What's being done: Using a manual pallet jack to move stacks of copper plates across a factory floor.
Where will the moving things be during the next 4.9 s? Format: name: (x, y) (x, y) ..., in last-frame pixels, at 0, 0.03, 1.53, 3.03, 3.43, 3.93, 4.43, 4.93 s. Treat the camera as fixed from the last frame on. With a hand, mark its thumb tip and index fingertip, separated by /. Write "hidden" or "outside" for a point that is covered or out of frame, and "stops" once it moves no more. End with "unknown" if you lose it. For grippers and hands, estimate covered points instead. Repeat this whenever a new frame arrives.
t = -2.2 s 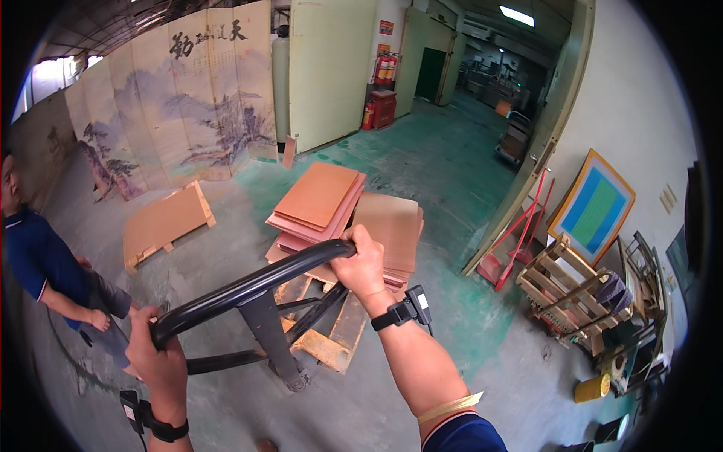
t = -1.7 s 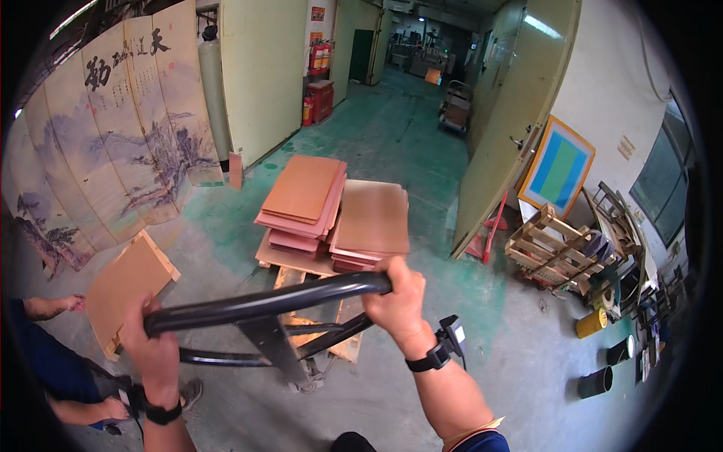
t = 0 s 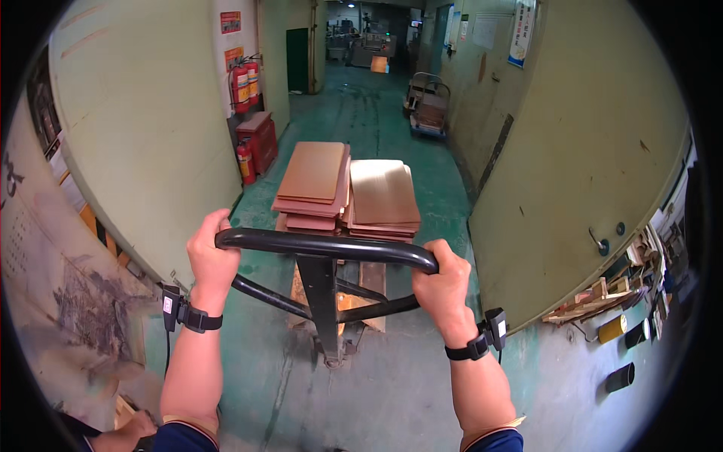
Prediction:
manual pallet jack with black handle: (325, 311) (325, 302) (362, 71) (352, 59) stops
tall stack of copper plates: (313, 181) (313, 174) (349, 50) (352, 47) stops
short stack of copper plates: (383, 198) (381, 190) (367, 53) stops
wooden pallet: (342, 258) (342, 249) (357, 63) (357, 56) stops
left hand: (226, 227)/(226, 213) (230, 218)/(230, 205) (335, 57)/(334, 54) (330, 51)/(331, 49) (335, 49)/(335, 48) (340, 49)/(339, 48) stops
right hand: (420, 260)/(422, 255) (419, 250)/(421, 245) (398, 67)/(401, 67) (364, 56)/(367, 54) stops

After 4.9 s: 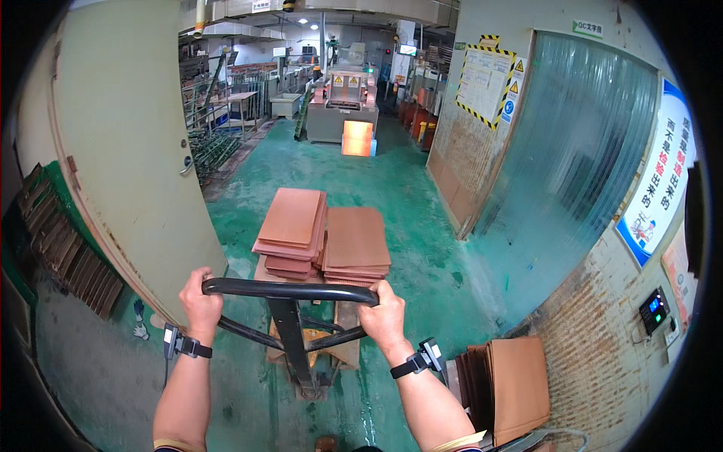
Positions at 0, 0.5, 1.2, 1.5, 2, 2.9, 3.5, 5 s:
manual pallet jack with black handle: (296, 348) (315, 254) (324, 175) (330, 160) (342, 148) (333, 128) (336, 130) (333, 124)
tall stack of copper plates: (290, 226) (300, 193) (308, 165) (312, 156) (316, 146) (317, 133) (322, 130) (320, 124)
short stack of copper plates: (356, 241) (355, 206) (354, 174) (356, 164) (357, 152) (352, 138) (354, 136) (350, 130)
wooden pallet: (316, 280) (336, 220) (332, 168) (336, 159) (347, 143) (339, 129) (351, 131) (349, 127)
left hand: (208, 280)/(207, 272) (230, 197)/(231, 193) (280, 148)/(281, 142) (291, 138)/(292, 133) (294, 129)/(295, 125) (299, 114)/(300, 110) (294, 109)/(296, 105) (292, 102)/(290, 99)
right hand: (364, 295)/(371, 294) (337, 217)/(345, 213) (356, 162)/(360, 159) (361, 147)/(364, 145) (354, 131)/(359, 128) (349, 117)/(352, 115) (343, 111)/(344, 108) (344, 101)/(344, 101)

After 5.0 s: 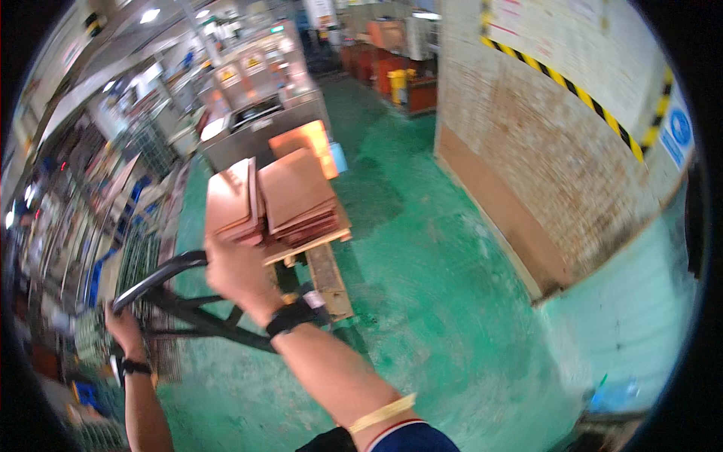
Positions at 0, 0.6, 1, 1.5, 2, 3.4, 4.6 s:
manual pallet jack with black handle: (243, 322) (214, 330) (204, 335) (199, 340) (202, 332) (208, 328) (204, 351)
tall stack of copper plates: (233, 203) (266, 201) stops
short stack of copper plates: (297, 194) (312, 192) stops
wooden pallet: (288, 249) (209, 283) stops
left hand: (122, 305)/(114, 296) (143, 299)/(135, 289) (146, 303)/(136, 289) (153, 302)/(141, 291) (154, 301)/(143, 292) (148, 301)/(139, 291) (154, 318)/(142, 308)
right hand: (217, 250)/(217, 247) (256, 244)/(258, 239) (267, 245)/(267, 241) (293, 240)/(288, 240) (296, 241)/(296, 243) (262, 251)/(265, 247) (288, 260)/(287, 260)

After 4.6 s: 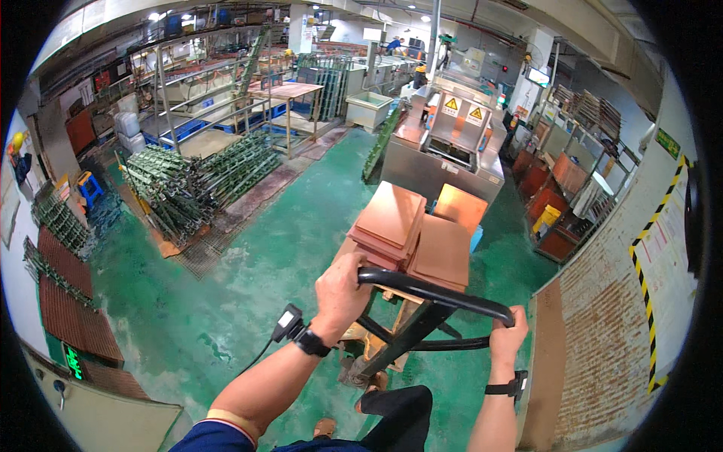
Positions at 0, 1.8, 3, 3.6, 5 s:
manual pallet jack with black handle: (393, 339) outside hidden hidden hidden

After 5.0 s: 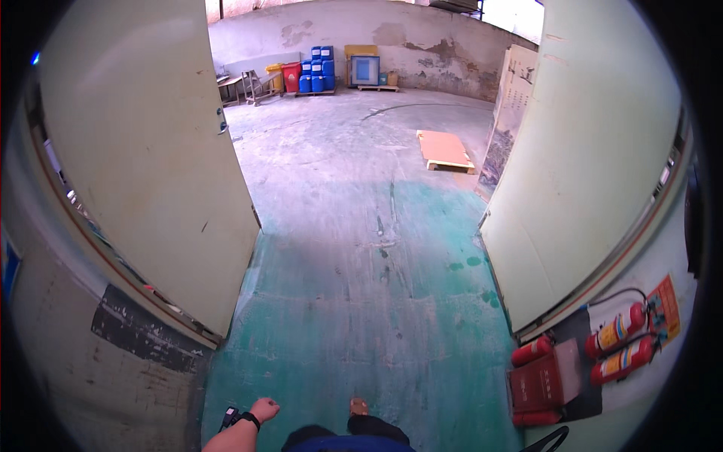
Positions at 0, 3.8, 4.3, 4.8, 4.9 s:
left hand: (277, 408)/(276, 407) (273, 113)/(272, 116) (251, 110)/(251, 112) (241, 108)/(240, 111) (238, 108)/(237, 111)

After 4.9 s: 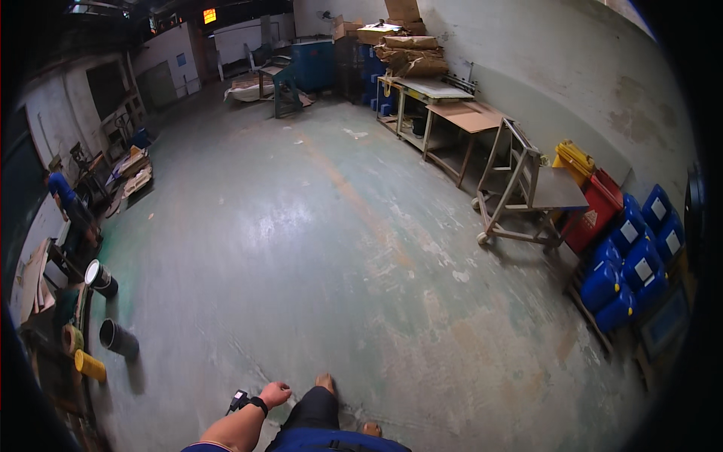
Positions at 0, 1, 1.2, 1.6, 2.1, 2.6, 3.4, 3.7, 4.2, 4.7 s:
manual pallet jack with black handle: hidden (507, 221) (494, 197) (459, 161) (433, 128) (410, 111) (367, 86) (357, 78) (338, 87) (330, 103)
left hand: (289, 392)/(288, 391) (297, 209)/(296, 214) (297, 195)/(297, 199) (306, 146)/(306, 151) (304, 134)/(304, 137) (305, 122)/(304, 125) (314, 99)/(313, 99) (340, 81)/(342, 85) (349, 65)/(350, 67) (355, 79)/(358, 74)
right hand: outside (489, 234)/(497, 237) (479, 210)/(485, 215) (445, 178)/(452, 179) (422, 140)/(427, 143) (402, 121)/(407, 123) (359, 94)/(360, 95) (347, 84)/(350, 84) (319, 91)/(324, 91) (267, 127)/(268, 130)

